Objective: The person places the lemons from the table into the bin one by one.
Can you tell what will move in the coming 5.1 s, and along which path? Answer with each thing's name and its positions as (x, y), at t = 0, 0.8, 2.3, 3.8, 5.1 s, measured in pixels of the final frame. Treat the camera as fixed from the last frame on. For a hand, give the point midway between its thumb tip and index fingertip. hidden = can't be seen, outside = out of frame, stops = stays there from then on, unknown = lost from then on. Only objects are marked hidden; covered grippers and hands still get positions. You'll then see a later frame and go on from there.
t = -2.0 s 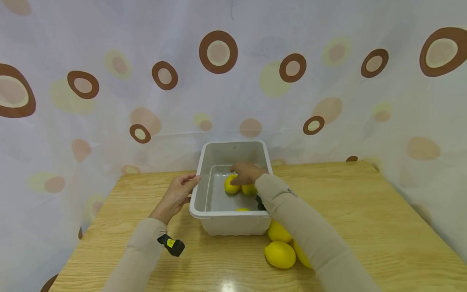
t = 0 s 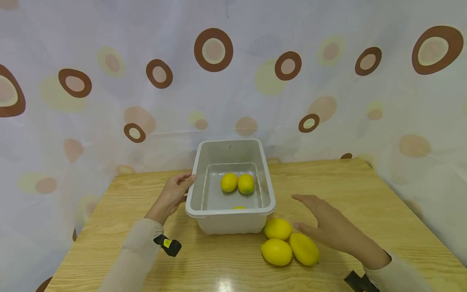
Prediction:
yellow lemon: (304, 249) (302, 247) (309, 235) (260, 151) (240, 151)
right hand: (295, 207) (298, 243) (305, 229) (261, 151) (243, 153)

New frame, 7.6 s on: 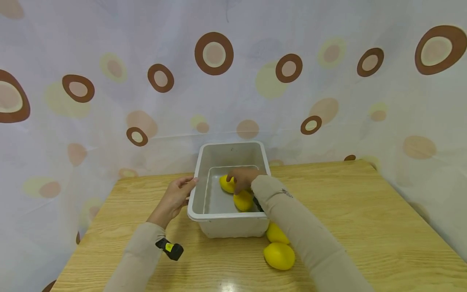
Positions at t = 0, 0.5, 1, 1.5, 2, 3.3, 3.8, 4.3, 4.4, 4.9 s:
yellow lemon: (279, 256) (279, 256) (279, 256) (279, 256) (279, 256) (279, 256) (276, 257) (276, 259) (276, 260) (275, 270)
right hand: (236, 186) (235, 182) (234, 182) (229, 168) (238, 151) (292, 246) (281, 255) (279, 262) (279, 264) (272, 271)

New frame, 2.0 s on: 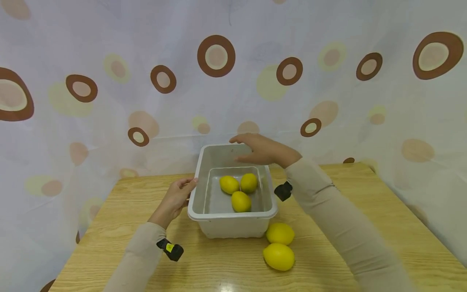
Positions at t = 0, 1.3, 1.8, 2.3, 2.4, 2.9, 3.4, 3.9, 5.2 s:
yellow lemon: (279, 257) (279, 257) (276, 257) (276, 260) (275, 260) (274, 270) (275, 270) (273, 261) (246, 149)
right hand: (239, 151) (292, 246) (281, 255) (279, 263) (278, 264) (272, 271) (273, 269) (270, 260) (242, 150)

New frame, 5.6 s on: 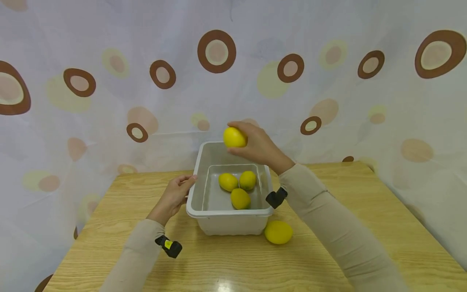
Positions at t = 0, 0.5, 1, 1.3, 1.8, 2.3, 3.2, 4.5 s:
yellow lemon: (235, 139) (239, 156) (241, 170) (241, 176) (245, 185) (248, 194) (249, 196) (252, 197)
right hand: (234, 138) (241, 156) (246, 170) (247, 178) (251, 186) (256, 189) (252, 188) (231, 164)

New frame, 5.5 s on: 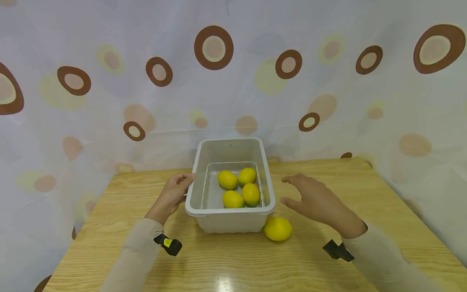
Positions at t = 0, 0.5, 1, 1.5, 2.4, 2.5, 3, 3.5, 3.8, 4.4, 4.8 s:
yellow lemon: (278, 229) (277, 228) (275, 230) (275, 230) (293, 220) (295, 218) (292, 193) (260, 164) (242, 152) (220, 150) (216, 166)
right hand: (285, 189) (279, 218) (272, 226) (272, 227) (290, 216) (292, 214) (289, 190) (259, 164) (241, 153) (222, 151) (219, 166)

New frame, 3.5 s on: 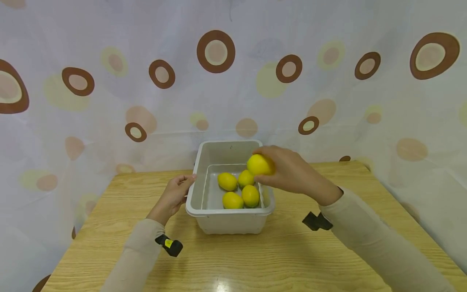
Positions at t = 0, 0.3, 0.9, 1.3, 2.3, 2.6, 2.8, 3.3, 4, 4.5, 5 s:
yellow lemon: (260, 165) (242, 154) (221, 152) (216, 167) (213, 188) (213, 187) (214, 187) (214, 190) (214, 194) stops
right hand: (259, 166) (241, 155) (223, 153) (219, 167) (216, 187) (217, 187) (218, 187) (218, 187) (220, 187) (219, 183) (217, 182)

